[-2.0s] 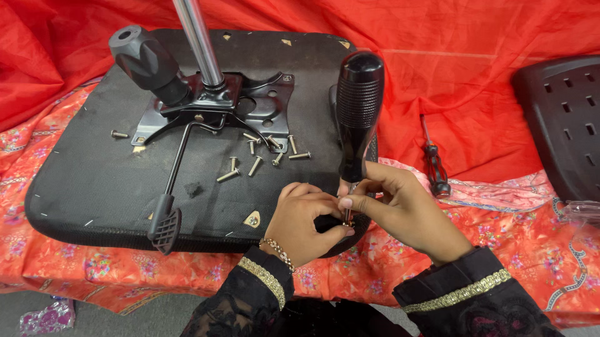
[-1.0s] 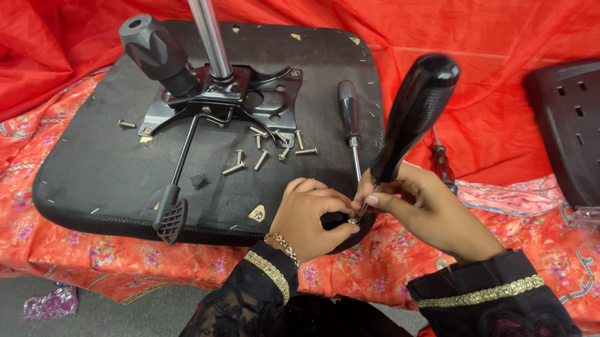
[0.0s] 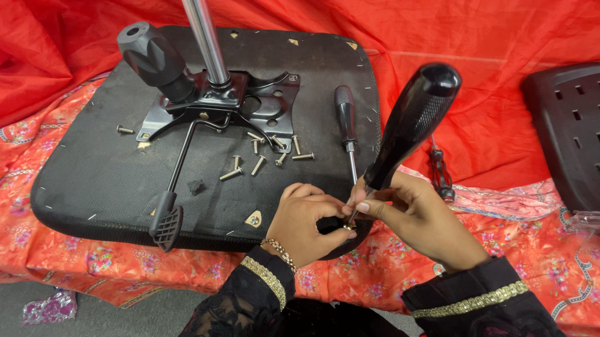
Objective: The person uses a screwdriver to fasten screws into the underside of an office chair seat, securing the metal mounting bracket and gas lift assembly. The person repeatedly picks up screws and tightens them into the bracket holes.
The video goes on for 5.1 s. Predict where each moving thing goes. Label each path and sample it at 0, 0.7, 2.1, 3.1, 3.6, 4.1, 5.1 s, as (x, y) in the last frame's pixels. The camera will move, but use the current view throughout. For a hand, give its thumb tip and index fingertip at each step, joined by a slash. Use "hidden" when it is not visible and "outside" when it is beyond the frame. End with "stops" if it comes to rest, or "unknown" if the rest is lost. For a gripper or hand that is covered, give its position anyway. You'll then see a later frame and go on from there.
large black-handled screwdriver: (394, 154) (404, 161) (368, 163) (356, 158) (359, 159) (366, 155) (372, 157)
left hand: (351, 235)/(345, 222) (351, 236)/(345, 225) (386, 197)/(373, 155) (373, 181)/(371, 154) (378, 179)/(359, 148) (372, 176)/(365, 135) (385, 176)/(366, 125)
right hand: (362, 207)/(356, 201) (358, 212)/(365, 204) (363, 209)/(352, 203) (352, 200)/(353, 181) (351, 199)/(362, 183) (349, 202)/(350, 169) (361, 208)/(351, 160)

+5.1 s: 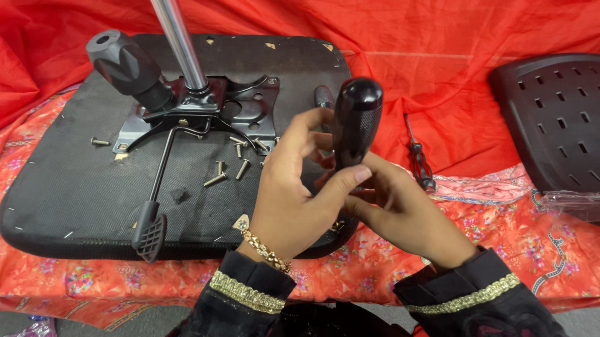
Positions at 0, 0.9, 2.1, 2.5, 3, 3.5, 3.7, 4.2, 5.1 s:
large black-handled screwdriver: (350, 154) (354, 164) (360, 165) (361, 168) (367, 161) (375, 165) (371, 168) (378, 166) (362, 161)
left hand: (361, 172)/(341, 124) (379, 179)/(355, 146) (390, 174)/(341, 131) (391, 187)/(364, 147) (398, 175)/(371, 148) (411, 198)/(381, 145) (391, 186)/(370, 151) (405, 180)/(371, 135) (364, 166)/(356, 148)
right hand: (343, 206)/(331, 159) (343, 205)/(334, 175) (332, 207)/(336, 158) (337, 208)/(338, 158) (343, 199)/(351, 154) (334, 209)/(344, 173) (351, 208)/(345, 180) (336, 213)/(341, 178) (344, 200)/(345, 164)

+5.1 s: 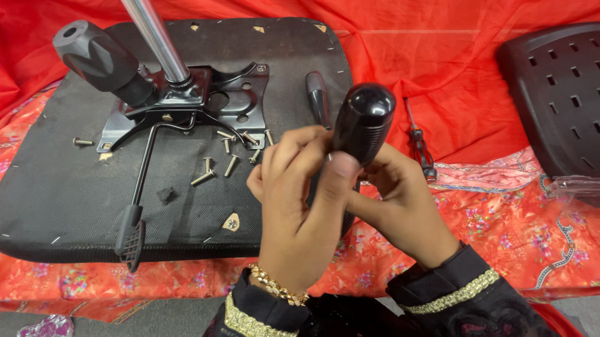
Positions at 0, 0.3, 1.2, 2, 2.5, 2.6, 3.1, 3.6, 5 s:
large black-handled screwdriver: (354, 154) (360, 153) (363, 142) (330, 139) (342, 140) (344, 140) (352, 139) (348, 143) (348, 134)
left hand: (354, 161)/(346, 140) (370, 167)/(338, 132) (338, 222)/(321, 209) (331, 228)/(328, 216) (333, 228)/(324, 221) (332, 228)/(324, 220) (334, 229)/(324, 218) (329, 226)/(326, 216) (340, 213)/(327, 207)
right hand: (338, 195)/(337, 156) (344, 200)/(338, 153) (343, 175)/(330, 111) (323, 161)/(311, 103) (321, 164)/(333, 93) (335, 163)/(318, 98) (314, 154)/(328, 111) (323, 165)/(329, 117) (343, 159)/(328, 116)

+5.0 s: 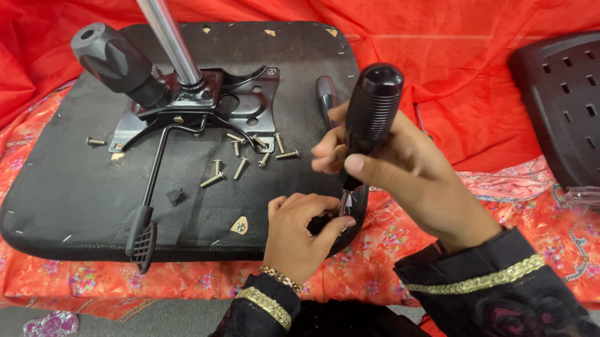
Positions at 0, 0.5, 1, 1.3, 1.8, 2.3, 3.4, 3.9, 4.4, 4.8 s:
large black-handled screwdriver: (363, 143) (355, 152) (376, 149) (377, 145) (379, 148) (367, 142) (386, 140) (380, 137) (356, 106) (355, 78)
silver screw: (260, 141) (260, 141) (260, 141) (260, 141) (260, 141) (260, 141) (260, 141) (270, 148) (266, 127) (258, 121)
left hand: (351, 221)/(338, 214) (355, 215)/(338, 203) (351, 204)/(353, 197) (349, 200)/(356, 193) (326, 184)/(329, 180) (300, 167)/(301, 151) (257, 153)/(252, 140) (271, 153)/(265, 147) (272, 147)/(271, 140) (272, 145)/(267, 138)
right hand: (357, 169)/(343, 125) (340, 181)/(341, 112) (375, 179)/(353, 124) (365, 171)/(369, 133) (345, 169)/(362, 146) (336, 155)/(350, 129) (361, 144)/(371, 127) (355, 146)/(363, 135) (346, 97)/(344, 108) (341, 87)/(351, 66)

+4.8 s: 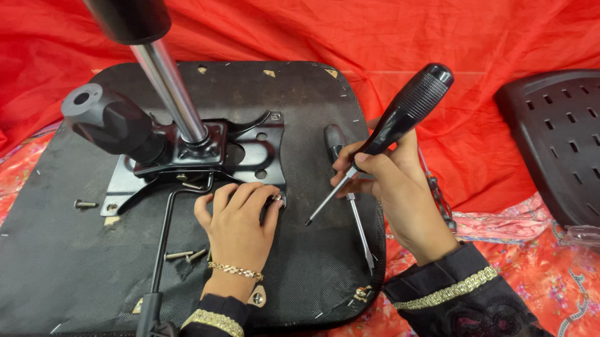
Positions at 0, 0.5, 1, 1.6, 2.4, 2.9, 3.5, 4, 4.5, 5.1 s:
large black-handled screwdriver: (380, 143) (363, 143) (360, 137) (333, 146) (291, 142) (262, 140) (287, 144) (273, 136) (293, 142) (276, 150)
silver screw: (277, 198) (270, 199) (274, 201) (272, 202) (268, 198) (265, 200) (266, 198) (271, 200) (265, 193) (252, 179)
left hand: (279, 201)/(274, 194) (276, 201)/(273, 195) (285, 206)/(276, 197) (284, 208)/(273, 204) (285, 207)/(267, 203) (283, 213)/(272, 198) (280, 210)/(278, 202) (284, 210)/(274, 207) (287, 208)/(270, 206) (285, 203)/(263, 170)
right hand: (364, 153)/(373, 129) (343, 156)/(363, 118) (333, 153)/(356, 119) (304, 170)/(325, 129) (267, 171)/(278, 139) (256, 170)/(250, 138) (266, 172)/(266, 113) (264, 169)/(256, 137) (259, 166)/(270, 140) (246, 178)/(268, 154)

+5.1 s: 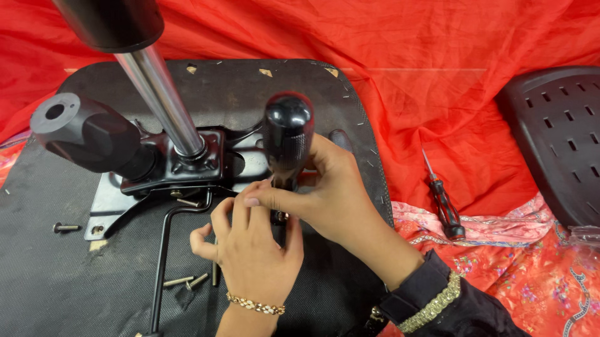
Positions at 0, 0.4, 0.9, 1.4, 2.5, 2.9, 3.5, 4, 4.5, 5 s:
large black-handled screwdriver: (285, 163) (296, 169) (298, 162) (311, 157) (275, 155) (274, 157) (274, 153) (293, 158) (297, 156) (291, 162)
left hand: (292, 217)/(268, 182) (293, 210)/(259, 179) (306, 219)/(278, 171) (340, 214)/(306, 142) (297, 166)/(276, 146) (300, 181)/(276, 147) (300, 166)/(273, 126) (319, 185)/(292, 133) (314, 175)/(284, 123) (318, 175)/(285, 120)
right hand: (253, 196)/(276, 168) (247, 201)/(283, 192) (272, 197)/(269, 175) (277, 187)/(292, 148) (275, 198)/(267, 170) (273, 193)/(285, 163) (268, 191)/(272, 166) (287, 191)/(275, 167) (294, 186)/(282, 146) (283, 201)/(269, 164)

